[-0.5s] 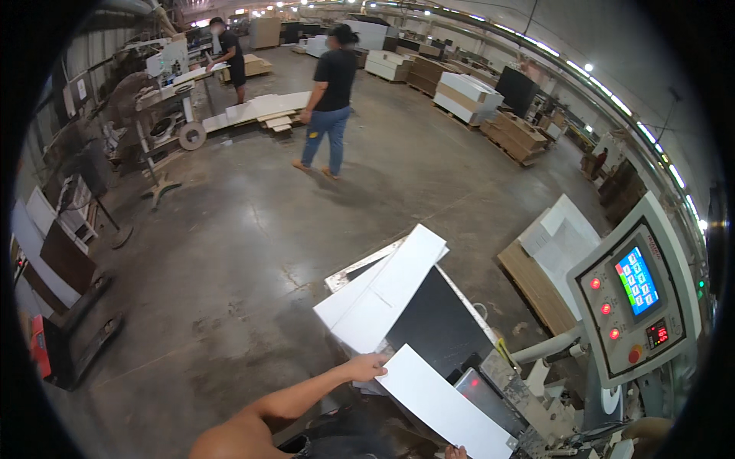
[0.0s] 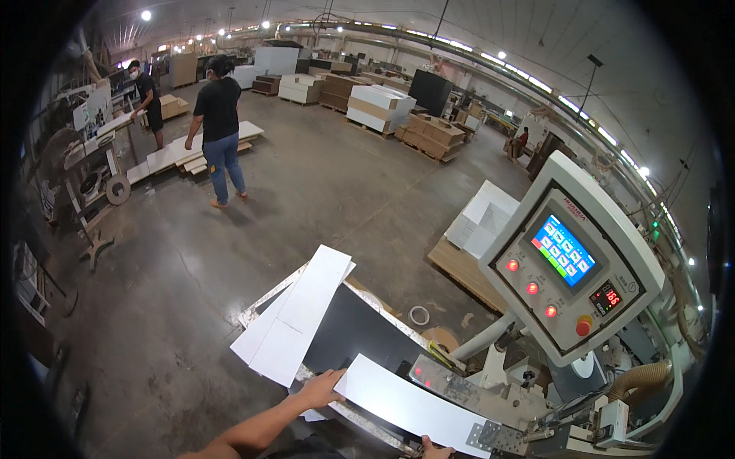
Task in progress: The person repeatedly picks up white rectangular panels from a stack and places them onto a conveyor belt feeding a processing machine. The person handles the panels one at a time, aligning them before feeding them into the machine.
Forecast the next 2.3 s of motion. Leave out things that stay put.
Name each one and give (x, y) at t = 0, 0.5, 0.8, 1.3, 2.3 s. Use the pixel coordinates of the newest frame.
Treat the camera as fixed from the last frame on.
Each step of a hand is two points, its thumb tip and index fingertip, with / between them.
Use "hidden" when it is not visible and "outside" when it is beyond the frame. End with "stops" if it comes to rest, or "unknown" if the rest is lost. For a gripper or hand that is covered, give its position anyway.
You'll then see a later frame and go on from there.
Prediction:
white rectangular panel: (411, 406) (435, 414) (454, 426) (483, 444) outside
left hand: (344, 401)/(344, 371) (368, 411)/(368, 388) (398, 427)/(398, 406) (446, 444)/(448, 424) outside
right hand: (422, 437)/(453, 443) (450, 445)/(484, 446) (468, 453)/(498, 451) (487, 456)/(460, 451) outside

